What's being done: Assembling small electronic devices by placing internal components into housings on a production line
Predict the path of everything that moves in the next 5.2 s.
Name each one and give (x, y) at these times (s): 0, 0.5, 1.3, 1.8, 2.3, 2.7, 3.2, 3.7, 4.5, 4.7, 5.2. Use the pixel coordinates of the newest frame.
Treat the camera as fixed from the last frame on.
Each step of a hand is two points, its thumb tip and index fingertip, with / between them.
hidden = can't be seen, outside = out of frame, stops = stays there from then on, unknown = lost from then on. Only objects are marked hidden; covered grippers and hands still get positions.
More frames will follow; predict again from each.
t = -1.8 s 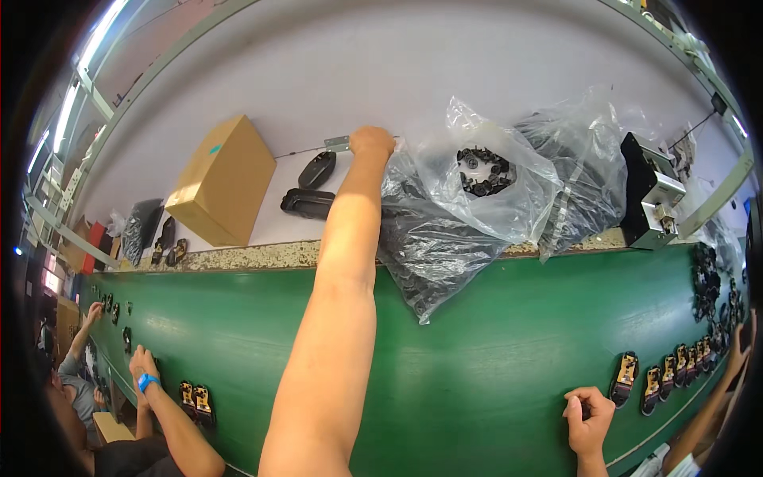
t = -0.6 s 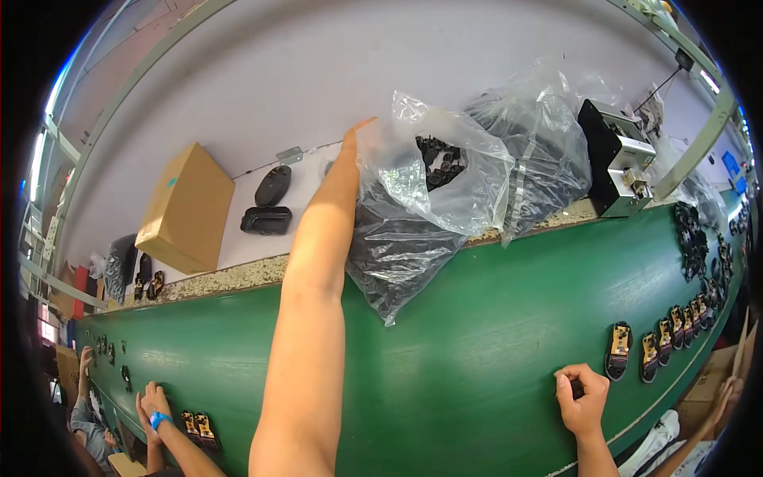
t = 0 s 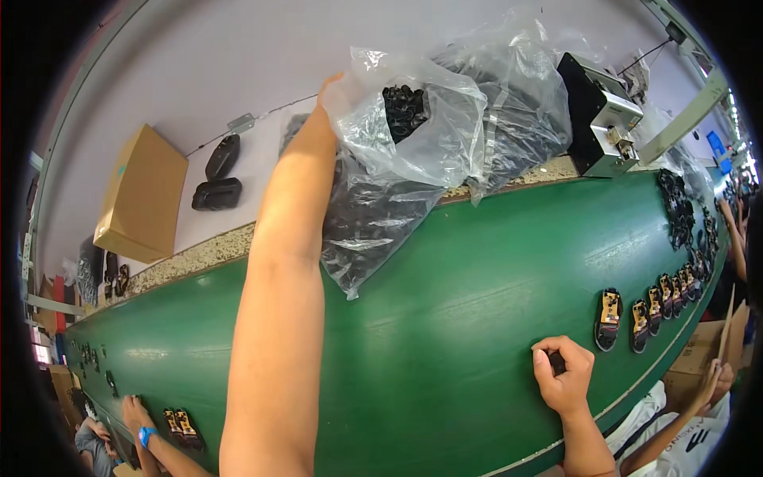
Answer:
clear plastic bag of scroll wheels: (405, 119) (396, 125) (361, 149) stops
small bunch of black scroll wheels: hidden hidden hidden (210, 155) (195, 180) stops
handful of black scroll wheels: (556, 361) (568, 354) (581, 346) (591, 344) (588, 341) (561, 344) (518, 392) (466, 438) (476, 439) (482, 442) (486, 425)
left hand: (365, 88)/(358, 86) (277, 62)/(293, 71) (221, 152)/(221, 155) (227, 147)/(225, 143) (198, 141)/(201, 133) (399, 285)/(403, 276) (469, 447)/(478, 430) (458, 446)/(449, 444) (467, 454)/(464, 446) (467, 463)/(462, 457) unknown
right hand: (539, 352)/(541, 353) (552, 343)/(554, 345) (565, 334)/(566, 338) (577, 330)/(575, 334) (572, 327)/(572, 333) (539, 335)/(535, 338) (484, 421)/(444, 409) (479, 454)/(429, 417) (477, 446)/(450, 432) (481, 443)/(464, 439) (495, 427)/(473, 414)

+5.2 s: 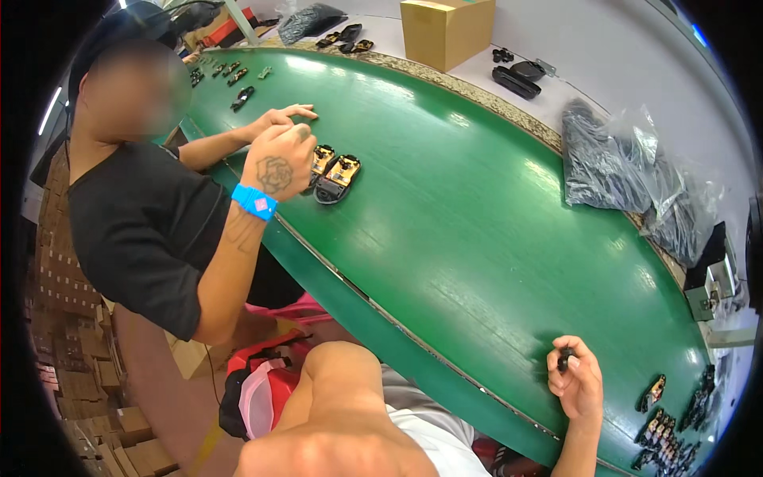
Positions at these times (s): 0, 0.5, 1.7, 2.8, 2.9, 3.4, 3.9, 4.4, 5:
left hand: outside outside (564, 395)/(547, 398) (563, 396)/(549, 397) (564, 397)/(547, 399) (566, 397)/(547, 400) stops
right hand: (573, 359)/(560, 344) (576, 361)/(562, 346) (561, 370)/(557, 363) (563, 373)/(559, 368) (561, 376)/(558, 369) (563, 375)/(559, 369) (565, 379)/(560, 372) (566, 382)/(560, 374) (558, 377)/(557, 368)

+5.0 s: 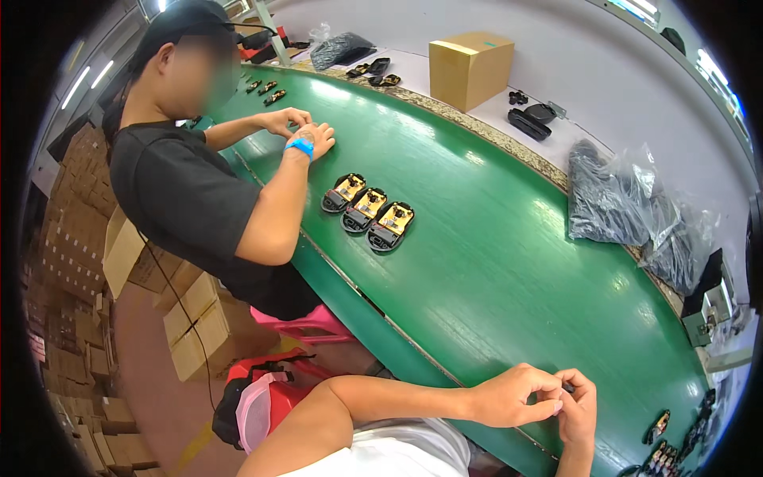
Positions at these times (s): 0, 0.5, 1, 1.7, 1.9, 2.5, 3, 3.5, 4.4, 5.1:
handful of black scroll wheels: hidden (561, 384) (564, 387) (561, 399) (580, 442) hidden hidden hidden (587, 379) (599, 380)
open mouse base with circuit board: (365, 210) (365, 210) (365, 210) (365, 210) (365, 210) (365, 210) (365, 210) (410, 248) (517, 342) (517, 362)
open mouse base with circuit board: (343, 192) (343, 192) (343, 192) (343, 192) (343, 192) (343, 192) (343, 192) (390, 222) (513, 306) (521, 320)
open mouse base with circuit board: hidden hidden hidden (615, 420) (615, 420) (602, 415) (398, 137) (341, 177) stops
left hand: (555, 408)/(540, 410) (483, 332)/(480, 331) (334, 170)/(329, 150) (344, 167)/(339, 155) (412, 198)/(414, 188) (590, 421)/(610, 405) (410, 139)/(393, 127) (427, 229)/(417, 192) (513, 329)/(528, 293) (524, 349)/(549, 352)
right hand: (553, 388)/(553, 382) (541, 389)/(539, 378) (533, 377)/(528, 365) (532, 386)/(521, 385) (555, 425)/(549, 418) (554, 451)/(552, 447) (554, 448)/(553, 442) (557, 448)/(552, 445) (578, 379)/(577, 366) (584, 367)/(578, 363)

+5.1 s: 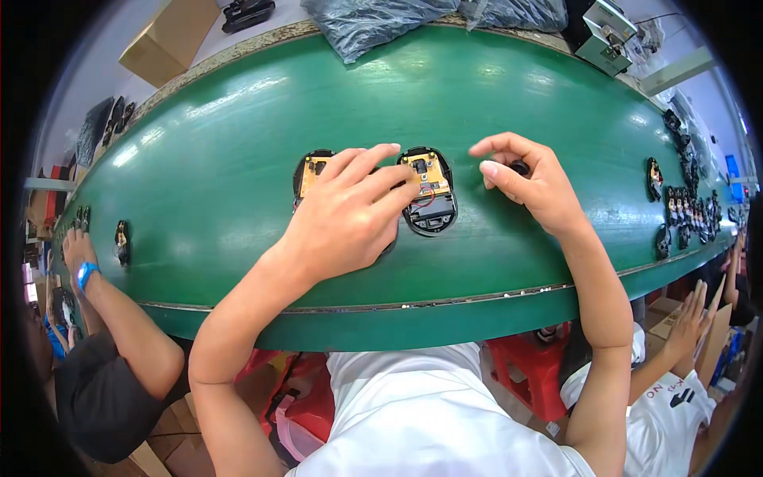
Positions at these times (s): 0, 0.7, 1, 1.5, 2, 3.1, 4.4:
handful of black scroll wheels: (516, 168) (508, 174) (501, 176) (501, 176) (501, 176) (501, 176) hidden
open mouse base with circuit board: (428, 191) (439, 192) (444, 197) (452, 197) (452, 193) (460, 207) (477, 214)
open mouse base with circuit board: (384, 233) (387, 205) (388, 195) stops
black scroll wheel: hidden (480, 174) (470, 177) (475, 175) (483, 165) (492, 171) (466, 184)
left hand: (389, 207)/(418, 186) (410, 229)/(453, 206) (416, 239)/(454, 213) (425, 238)/(459, 214) (431, 241)/(462, 211) (433, 253)/(464, 229) (453, 190)/(451, 184)
right hand: (485, 164)/(475, 165) (475, 186)/(476, 165) (470, 192)/(467, 165) (475, 185)/(466, 164) (487, 171)/(476, 154) (488, 184)/(489, 160) (476, 194)/(475, 175)

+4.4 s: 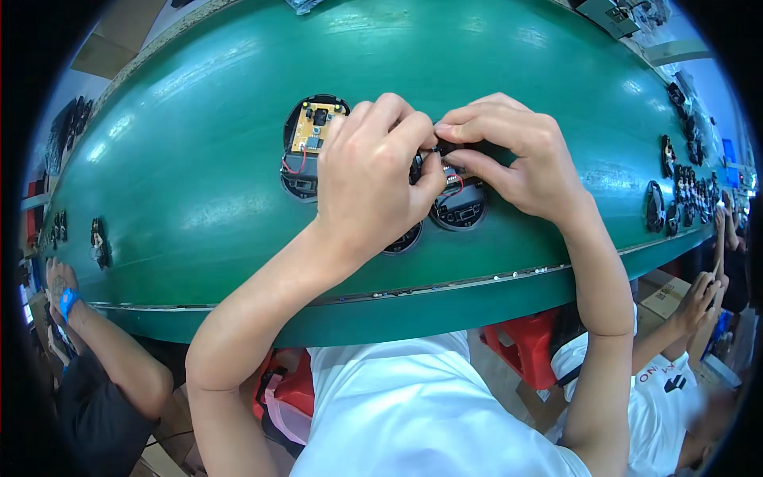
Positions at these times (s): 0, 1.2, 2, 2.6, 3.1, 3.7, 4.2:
open mouse base with circuit board: (457, 185) (481, 180) (481, 180) (481, 180) (481, 180) (481, 180) hidden
open mouse base with circuit board: (402, 215) (406, 195) (419, 196) (428, 198) (429, 197) (444, 206) (486, 205)
black scroll wheel: (444, 145) (551, 139) stops
black scroll wheel: hidden (529, 135) (408, 168) (416, 166) (414, 169) (439, 175) hidden
left hand: (427, 154)/(423, 147) (369, 177)/(380, 151) (401, 172)/(399, 154) (409, 168)/(404, 153) (410, 165)/(400, 157) (426, 173)/(420, 162) (475, 166)/(466, 158)
right hand: (456, 158)/(454, 136) (526, 151)/(520, 128) (433, 171)/(427, 142) (441, 170)/(437, 145) (441, 171)/(434, 150) (451, 173)/(450, 154) (502, 164)/(497, 152)

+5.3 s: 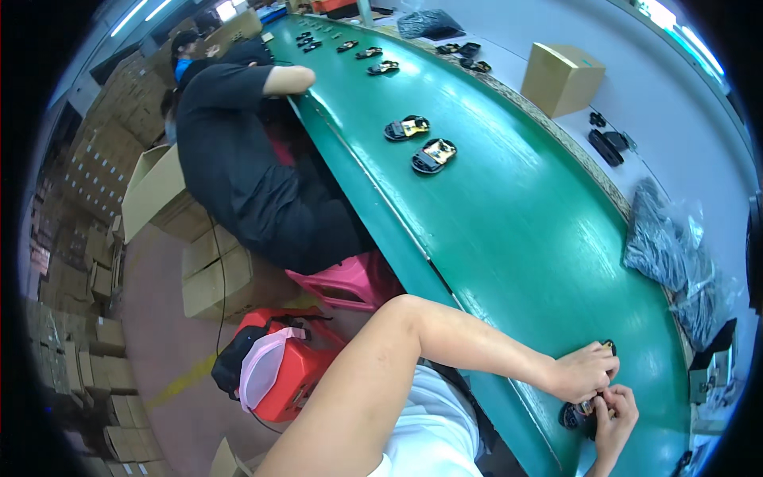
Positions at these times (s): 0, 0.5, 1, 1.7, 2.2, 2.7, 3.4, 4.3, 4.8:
open mouse base with circuit board: (582, 410) (592, 399) (605, 406) stops
open mouse base with circuit board: (603, 351) (603, 351) (603, 351) (586, 353) (575, 356) (573, 358) (576, 364) (578, 367) (589, 370)
black scroll wheel: hidden hidden (615, 452) (620, 427) (592, 344) (587, 344) (591, 350) (599, 359) (599, 359)
left hand: (595, 395)/(592, 392) (583, 385)/(601, 383) (597, 360)/(616, 369) (584, 328)/(599, 329) (569, 340)/(582, 332) (572, 341)/(578, 335) (574, 346)/(582, 338) (565, 357)/(591, 343) outside
right hand: (601, 403)/(608, 398) (599, 415)/(610, 405) (606, 446)/(618, 440) (616, 427)/(625, 421) (581, 353)/(593, 342) (584, 357)/(593, 347) (586, 359)/(594, 355) (578, 395)/(588, 381) (600, 391)/(609, 380)

